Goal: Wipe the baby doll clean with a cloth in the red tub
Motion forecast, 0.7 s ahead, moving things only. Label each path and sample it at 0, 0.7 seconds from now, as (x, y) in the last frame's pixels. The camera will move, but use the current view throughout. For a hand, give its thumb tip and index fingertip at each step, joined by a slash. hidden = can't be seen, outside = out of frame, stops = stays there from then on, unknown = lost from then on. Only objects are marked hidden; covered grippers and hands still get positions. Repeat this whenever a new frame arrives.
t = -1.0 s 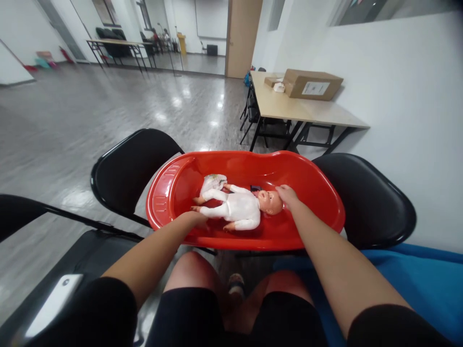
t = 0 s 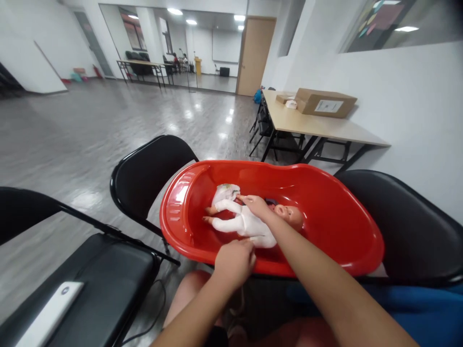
left hand: (251, 254)/(253, 252) (241, 267)/(244, 272)

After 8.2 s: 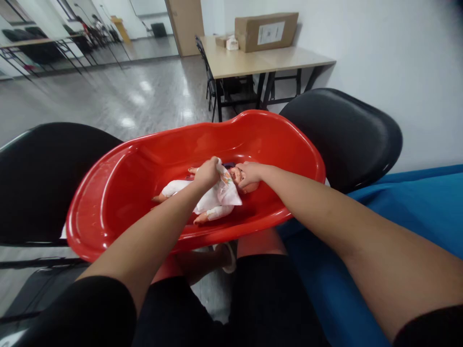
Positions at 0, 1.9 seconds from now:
right hand: (240, 189)/(238, 174) (222, 187)/(216, 159)

